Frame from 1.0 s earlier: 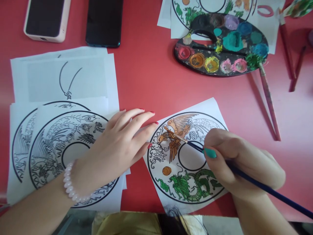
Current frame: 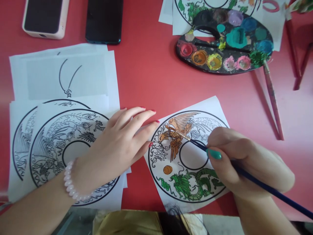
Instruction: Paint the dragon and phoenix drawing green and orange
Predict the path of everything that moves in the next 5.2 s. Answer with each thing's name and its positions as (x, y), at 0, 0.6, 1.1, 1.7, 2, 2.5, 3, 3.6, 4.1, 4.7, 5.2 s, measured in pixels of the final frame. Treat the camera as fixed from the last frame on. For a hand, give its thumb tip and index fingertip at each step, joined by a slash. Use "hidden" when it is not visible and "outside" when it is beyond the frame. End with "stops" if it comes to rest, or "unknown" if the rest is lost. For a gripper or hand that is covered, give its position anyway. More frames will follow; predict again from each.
blue-handled paintbrush: (242, 172) (240, 177) (242, 182) (247, 190) (250, 194) (246, 194) (245, 193) (243, 194) (241, 196) (245, 197) (304, 86)
left hand: (149, 139)/(156, 124) (149, 139)/(158, 125) (149, 139)/(158, 125) (150, 139)/(159, 125) (151, 140)/(157, 124) (149, 140)/(158, 124) (150, 140)/(157, 124) (149, 140)/(157, 124) (150, 140)/(157, 124) (149, 140)/(157, 125) (153, 149)/(159, 125)
right hand: (204, 147)/(224, 165) (198, 148)/(215, 166) (195, 148)/(209, 165) (196, 146)/(212, 168) (195, 148)/(215, 172) (190, 148)/(206, 168) (192, 148)/(207, 169) (193, 153)/(210, 174) (188, 156)/(207, 179) (189, 160)/(205, 180) (260, 56)/(242, 78)

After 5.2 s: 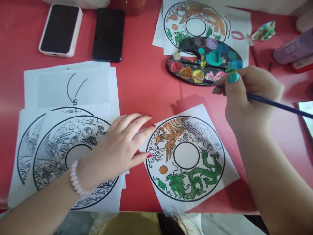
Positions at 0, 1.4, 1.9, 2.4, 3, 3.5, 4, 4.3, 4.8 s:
blue-handled paintbrush: (254, 97) (233, 169) (225, 173) (223, 170) (222, 168) (221, 168) (219, 171) (219, 174) (243, 142)
right hand: (224, 75)/(216, 90) (186, 147)/(201, 160) (183, 150)/(199, 168) (186, 149)/(202, 168) (185, 147)/(201, 164) (186, 147)/(202, 162) (185, 148)/(202, 166) (185, 151)/(199, 168) (203, 123)/(219, 130)

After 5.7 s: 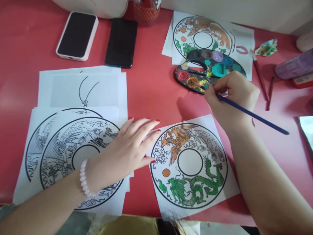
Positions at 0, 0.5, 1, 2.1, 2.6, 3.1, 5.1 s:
blue-handled paintbrush: (240, 108) (220, 186) (207, 182) (199, 184) (196, 184) (197, 184) hidden
right hand: (210, 87)/(216, 93) (188, 161)/(197, 170) (176, 159)/(182, 168) (173, 160)/(179, 172) stops

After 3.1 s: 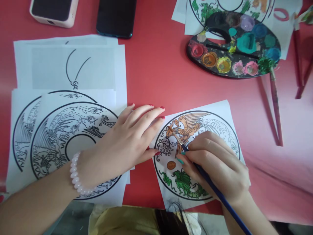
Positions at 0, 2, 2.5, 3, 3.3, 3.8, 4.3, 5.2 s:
blue-handled paintbrush: (211, 184) hidden hidden hidden outside outside outside outside

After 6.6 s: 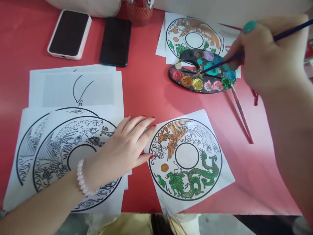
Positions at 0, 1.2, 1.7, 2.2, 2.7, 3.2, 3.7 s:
blue-handled paintbrush: (247, 51) (255, 68) (261, 65) (264, 69) (262, 64) (265, 88) (242, 188)
right hand: (241, 41)/(222, 61) (247, 45)/(228, 72) (243, 46)/(225, 74) (239, 54)/(219, 74) (245, 47)/(223, 69) (255, 65)/(230, 84) (216, 174)/(220, 179)

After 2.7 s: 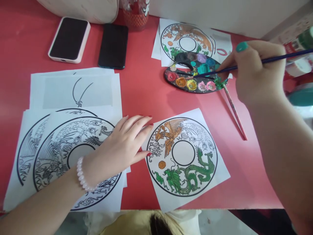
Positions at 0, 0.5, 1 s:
blue-handled paintbrush: (247, 65) (251, 86) (231, 178)
right hand: (232, 50)/(213, 70) (240, 66)/(220, 84) (208, 166)/(212, 172)

